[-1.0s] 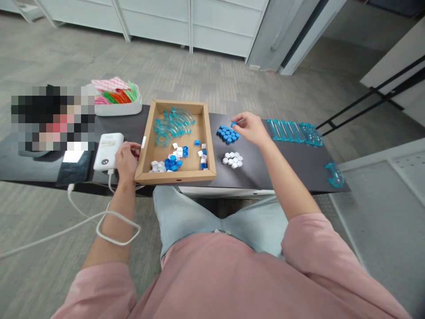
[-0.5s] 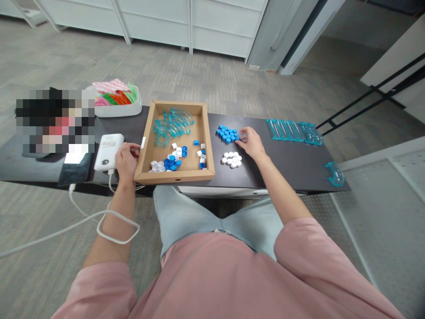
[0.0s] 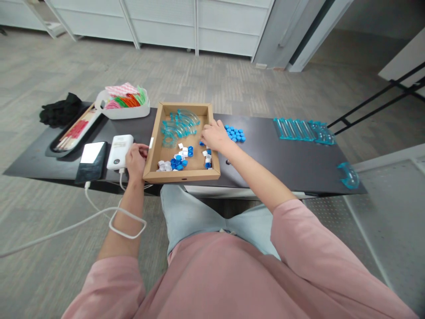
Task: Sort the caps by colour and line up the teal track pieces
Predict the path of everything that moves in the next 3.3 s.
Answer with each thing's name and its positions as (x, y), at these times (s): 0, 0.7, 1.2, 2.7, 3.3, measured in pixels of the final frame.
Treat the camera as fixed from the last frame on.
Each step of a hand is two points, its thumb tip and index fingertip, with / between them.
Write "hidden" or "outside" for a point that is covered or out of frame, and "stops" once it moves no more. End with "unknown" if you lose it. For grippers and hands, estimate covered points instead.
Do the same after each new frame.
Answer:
blue cap: (202, 144) (232, 117) (244, 130) (244, 132) hidden
blue cap: (191, 149) (191, 149) (191, 149) hidden (238, 127)
right hand: (202, 137)/(202, 138) (230, 122)/(228, 117) (245, 132)/(244, 129) (236, 114)/(239, 113) (236, 123)/(236, 124)

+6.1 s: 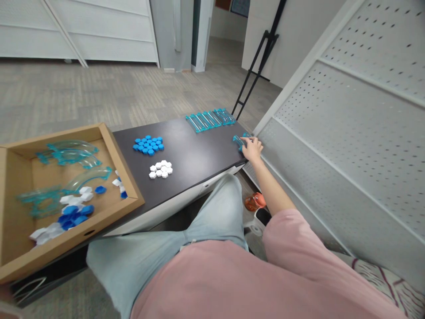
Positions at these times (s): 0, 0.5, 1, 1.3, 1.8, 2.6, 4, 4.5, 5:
white cap: hidden hidden (87, 190) (87, 190) (86, 195) (172, 157) (169, 159) stops
curved teal track piece: (88, 178) (88, 178) (88, 178) (88, 178) (88, 178) (88, 178) (216, 132) (234, 142) (233, 145)
right hand: (243, 146)/(240, 140) (246, 142)/(241, 138) (237, 133)/(239, 133) (164, 149)/(163, 148) (88, 197)/(89, 195) (177, 161)/(173, 156) (218, 143)/(217, 139) (235, 151)/(236, 149) (175, 151)/(177, 146)

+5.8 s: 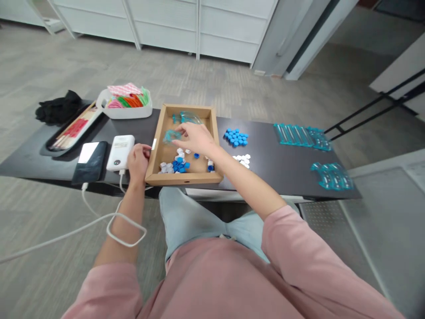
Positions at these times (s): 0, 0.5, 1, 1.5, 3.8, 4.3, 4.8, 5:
short teal track piece: (173, 136) (266, 116) (269, 126) stops
short teal track piece: (176, 139) (176, 139) (176, 139) (171, 135) (269, 130) (269, 135) stops
blue cap: (197, 156) (197, 156) (197, 156) (197, 156) (197, 156) (196, 157) (229, 131) (255, 133)
right hand: (173, 141)/(175, 133) (264, 120)/(267, 116) (262, 124)/(272, 122) (177, 141)/(174, 133) (256, 133)/(259, 125) (195, 157)/(191, 155) (226, 136)/(222, 130) (251, 138)/(248, 130)

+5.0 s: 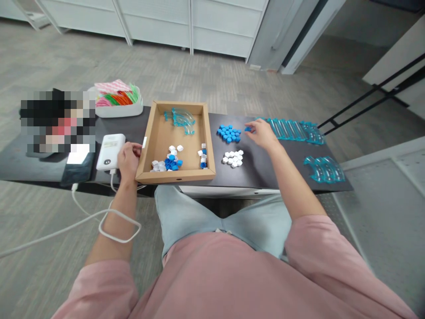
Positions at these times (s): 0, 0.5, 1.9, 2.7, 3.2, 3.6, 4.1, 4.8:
blue cap: (248, 128) (240, 133) (238, 128) hidden hidden hidden hidden hidden
white cap: (180, 148) (180, 148) (180, 148) (181, 145) (250, 151) (245, 160) stops
white cap: (174, 152) (174, 152) (174, 152) (174, 152) (174, 152) (174, 152) (173, 153) (254, 149)
right hand: (244, 133)/(241, 126) (242, 134)/(239, 124) (237, 125)/(234, 124) (184, 146)/(181, 146) (245, 154)/(249, 147) (244, 154)/(243, 144) (176, 155)/(169, 155) (252, 152)/(251, 145)

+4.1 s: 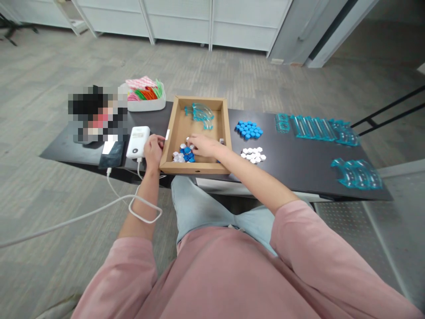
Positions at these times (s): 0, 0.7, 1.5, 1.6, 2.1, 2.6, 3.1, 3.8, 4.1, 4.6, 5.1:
white cap: (191, 146) (275, 147) (265, 152) (263, 153) hidden hidden hidden hidden hidden hidden hidden
blue cap: hidden (187, 150) (187, 150) (186, 150) (216, 128) (259, 126) hidden hidden hidden hidden hidden
white cap: (188, 140) (188, 140) (188, 140) (188, 140) (188, 140) (188, 140) (188, 140) (178, 141) (185, 138) (268, 146) (263, 148)
right hand: (194, 149)/(188, 148) (272, 150)/(271, 142) (210, 145)/(205, 142) (191, 150)/(189, 148) (212, 133)/(213, 127) (261, 125)/(259, 123) (208, 130)/(204, 128) (181, 142)/(177, 141) (186, 139)/(184, 139) (264, 145)/(267, 146) (270, 142)/(268, 145)

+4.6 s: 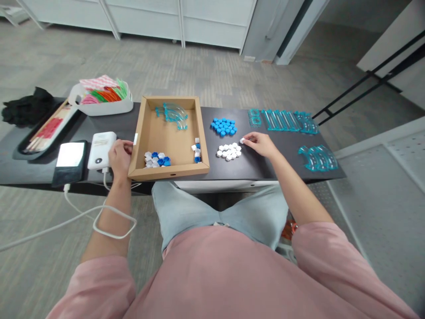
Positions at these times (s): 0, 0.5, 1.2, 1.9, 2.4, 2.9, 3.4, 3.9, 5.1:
curved teal track piece: (181, 121) (181, 121) (174, 118) (282, 135) (300, 158) stops
curved teal track piece: (175, 111) (175, 111) (175, 111) (175, 111) (175, 111) (175, 111) (173, 113) (184, 105) (261, 122)
curved teal track piece: (166, 113) (166, 113) (166, 113) (166, 113) (166, 113) (166, 113) (166, 113) (180, 128) (181, 120)
right hand: (239, 141)/(242, 141) (245, 137)/(244, 140) (176, 126)/(173, 120) (277, 145)/(277, 137) (294, 169)/(295, 163) (230, 143)/(229, 137) (177, 120)/(176, 113) (184, 119)/(183, 110) (257, 133)/(257, 120)

